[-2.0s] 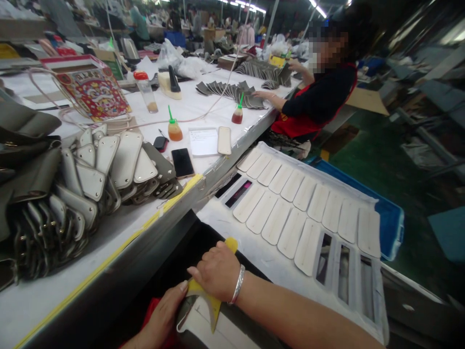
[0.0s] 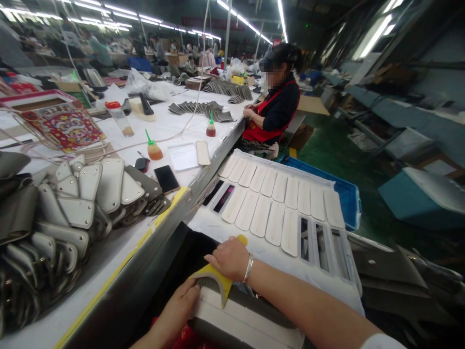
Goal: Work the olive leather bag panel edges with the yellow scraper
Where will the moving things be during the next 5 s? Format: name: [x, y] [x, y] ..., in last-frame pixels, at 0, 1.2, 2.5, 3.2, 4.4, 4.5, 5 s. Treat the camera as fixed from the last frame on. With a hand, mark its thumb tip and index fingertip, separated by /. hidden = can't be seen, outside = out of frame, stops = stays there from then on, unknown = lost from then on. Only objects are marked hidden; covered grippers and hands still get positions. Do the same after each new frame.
yellow scraper: [224, 269] hidden [322, 343] outside outside outside outside
olive leather bag with white base: [243, 318] [204, 301] [263, 331] [251, 337] outside outside outside
left hand: [201, 284]/[208, 273] [224, 302]/[228, 259] [311, 303]/[320, 342] [304, 323]/[301, 343] outside outside outside/[307, 348]

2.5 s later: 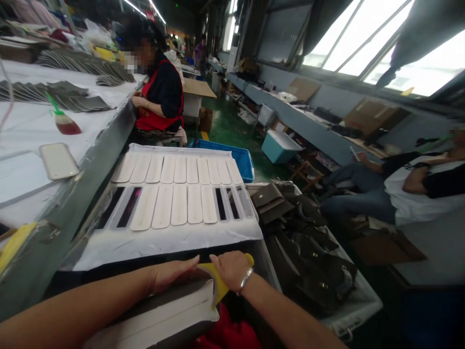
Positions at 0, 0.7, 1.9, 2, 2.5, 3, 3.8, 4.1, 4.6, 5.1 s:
yellow scraper: [224, 274] [224, 279] [231, 297] [232, 299] [236, 305] [253, 309] [232, 338] [229, 336] [217, 337] outside
olive leather bag with white base: [160, 316] [154, 330] [177, 340] [177, 340] [177, 339] [151, 336] [137, 346] [134, 346] outside [138, 345]
left hand: [200, 256]/[215, 277] [203, 274]/[208, 289] [215, 298]/[216, 289] [216, 298]/[217, 289] [218, 299]/[217, 287] outside/[202, 278] [195, 330]/[209, 279] [189, 327]/[210, 279] outside/[203, 286] outside/[202, 288]
right hand: [211, 256]/[220, 268] [204, 267]/[215, 274] [211, 282]/[222, 290] [213, 283]/[222, 291] [217, 281]/[226, 296] [242, 282]/[243, 304] [221, 335]/[222, 327] [217, 329]/[219, 322] [204, 325]/[209, 318] [240, 328]/[235, 325]

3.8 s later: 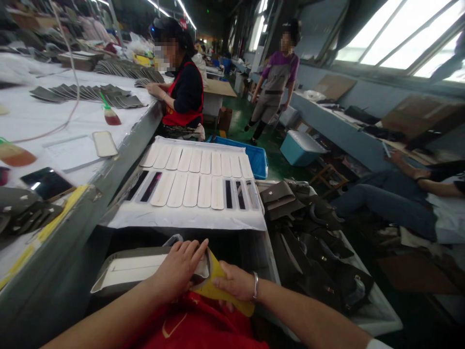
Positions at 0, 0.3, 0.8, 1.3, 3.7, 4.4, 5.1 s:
yellow scraper: [220, 286] [218, 286] [209, 285] [237, 298] [134, 290] [80, 326] hidden
olive leather bag with white base: [149, 271] [147, 271] [147, 271] [150, 272] [156, 268] [152, 270] [163, 261]
left hand: [192, 277]/[207, 241] [188, 273]/[208, 241] [185, 300]/[202, 243] [185, 292]/[201, 246] [77, 260]/[117, 248] [66, 262]/[117, 248] [104, 244]/[127, 248]
right hand: [212, 281]/[214, 278] [209, 278]/[212, 275] [200, 273]/[204, 272] [226, 275]/[225, 279] [124, 284]/[128, 299] [66, 327]/[75, 336] unknown

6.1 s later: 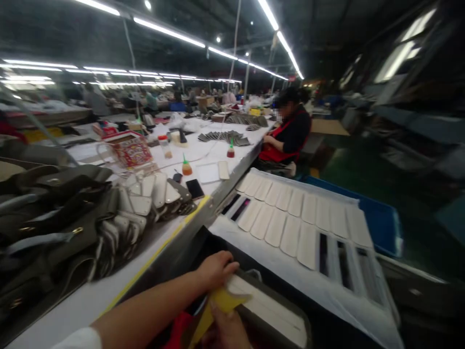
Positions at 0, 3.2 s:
yellow scraper: [213, 310] [155, 261]
olive leather bag with white base: [265, 309] [34, 257]
left hand: [238, 264]/[237, 266] [81, 244]/[88, 241]
right hand: [205, 304]/[199, 314] [167, 240]/[169, 242]

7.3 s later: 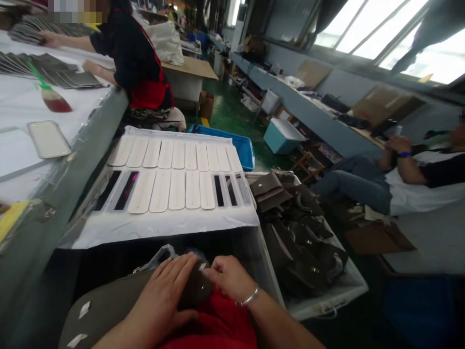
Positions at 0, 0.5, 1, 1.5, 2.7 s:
left hand: [189, 304]/[196, 260] [187, 298]/[197, 260] [192, 295]/[197, 262] [189, 301]/[200, 267] [38, 323]/[42, 342]
right hand: [204, 270]/[211, 278] [204, 270]/[210, 279] [202, 270]/[211, 282] [201, 272]/[212, 279] [168, 280]/[161, 246]

